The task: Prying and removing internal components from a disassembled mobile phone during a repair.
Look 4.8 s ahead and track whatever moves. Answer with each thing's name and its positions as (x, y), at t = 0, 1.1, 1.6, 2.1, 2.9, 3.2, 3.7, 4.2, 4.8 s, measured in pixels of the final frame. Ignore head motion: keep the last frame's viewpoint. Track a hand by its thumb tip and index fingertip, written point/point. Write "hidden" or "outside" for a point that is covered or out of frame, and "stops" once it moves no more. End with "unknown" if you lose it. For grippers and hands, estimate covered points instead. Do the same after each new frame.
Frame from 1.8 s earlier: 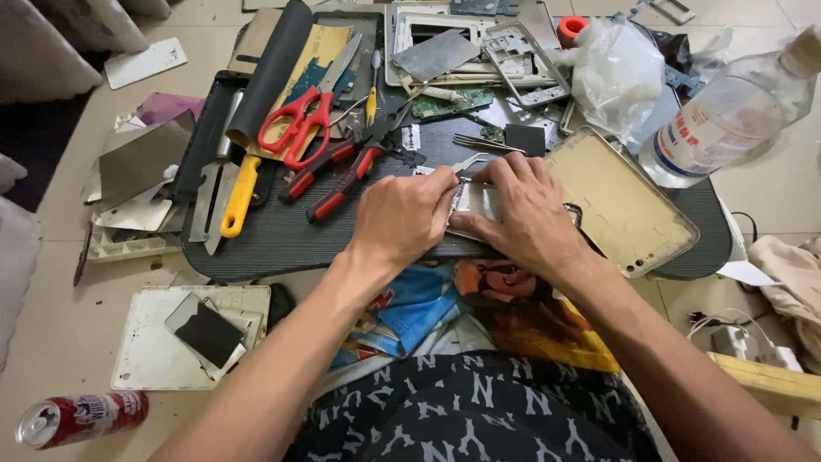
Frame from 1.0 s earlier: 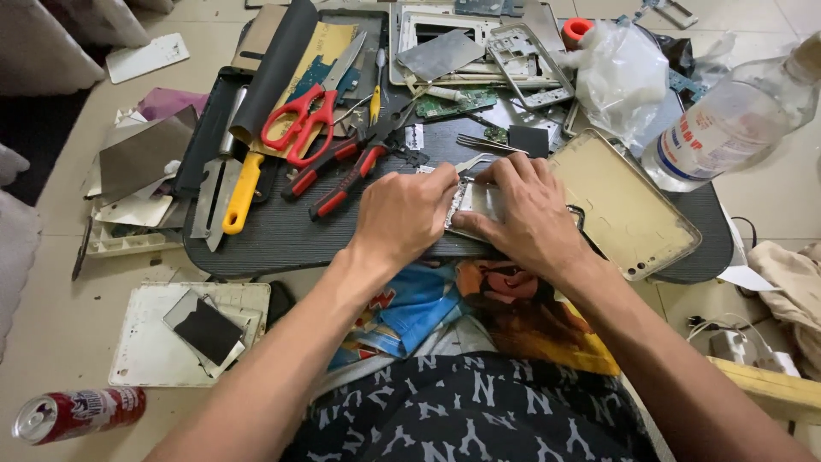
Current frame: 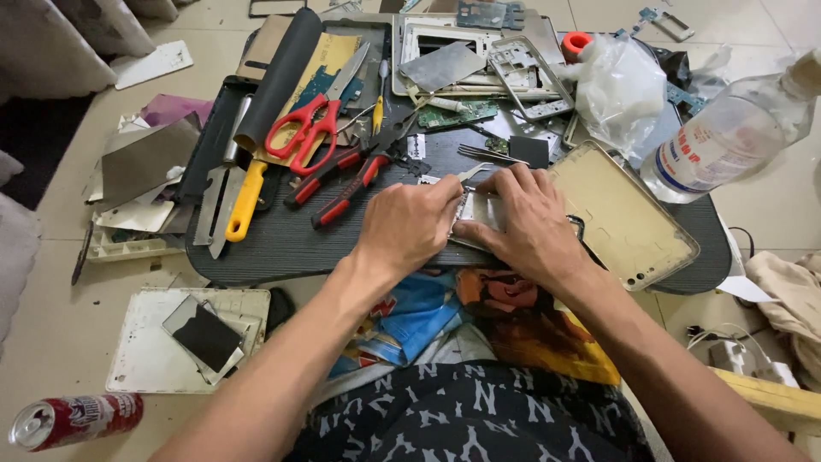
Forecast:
disassembled phone chassis: (505, 223) (506, 221) (501, 226) (504, 237) (514, 233) (520, 204) (519, 207) (528, 210) (529, 212)
small precision screwdriver: hidden hidden (427, 190) (429, 199) (402, 165) (402, 154) (424, 176) (417, 182) (408, 190)
left hand: (454, 198)/(453, 202) (456, 199)/(451, 202) (439, 202)/(447, 200) (437, 204)/(446, 201) (413, 187)/(422, 177) (417, 157)/(413, 155) (434, 170)/(432, 158) (431, 152)/(424, 193) (423, 184)/(419, 172)
right hand: (458, 222)/(484, 192) (457, 223)/(484, 192) (456, 236)/(475, 197) (494, 213)/(477, 206) (448, 270)/(480, 188) (448, 247)/(492, 149) (449, 251)/(487, 154) (457, 247)/(501, 155) (453, 246)/(499, 158)

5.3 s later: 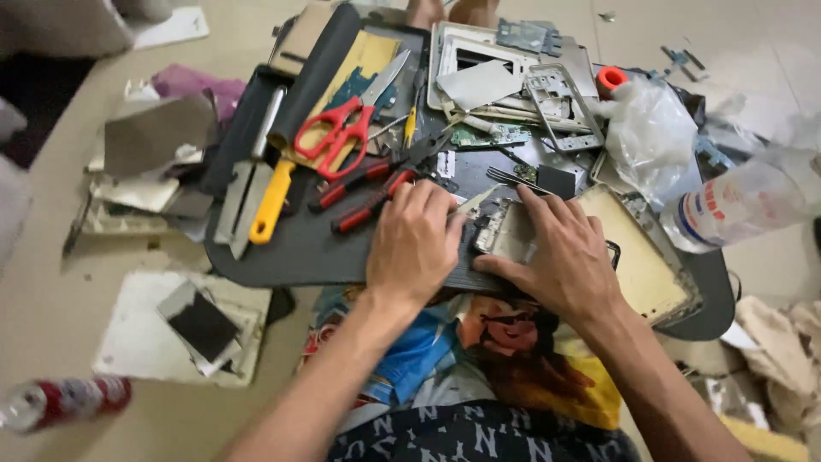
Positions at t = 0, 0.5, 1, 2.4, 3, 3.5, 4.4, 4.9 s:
curved metal tweezers: (467, 205) (476, 204) (462, 212) (475, 224) stops
left hand: (459, 212)/(453, 206) (454, 220)/(463, 194) (465, 212)/(459, 197) (461, 221)/(462, 216) (468, 225)/(463, 222) (461, 222)/(464, 226) (466, 218)/(466, 215) (466, 220)/(464, 225)
right hand: (472, 272)/(529, 183) (477, 262)/(532, 186) (473, 260)/(513, 195) (471, 256)/(508, 208) (474, 248)/(509, 212) (471, 253)/(509, 212) (469, 256)/(512, 201) (471, 256)/(510, 201)

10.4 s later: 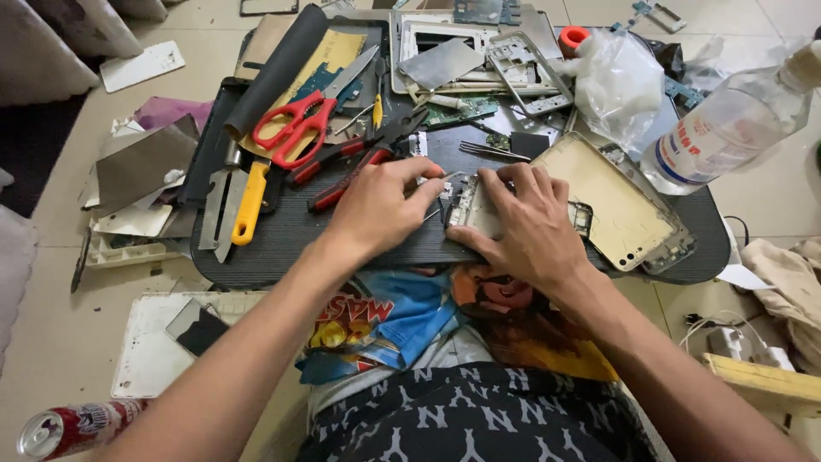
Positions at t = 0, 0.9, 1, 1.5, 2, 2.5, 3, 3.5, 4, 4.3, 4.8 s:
curved metal tweezers: (439, 181) (449, 185) (451, 185) (456, 185) stops
left hand: (435, 186)/(444, 185) (444, 194)/(442, 192) (445, 192)/(443, 195) (450, 193)/(442, 197) stops

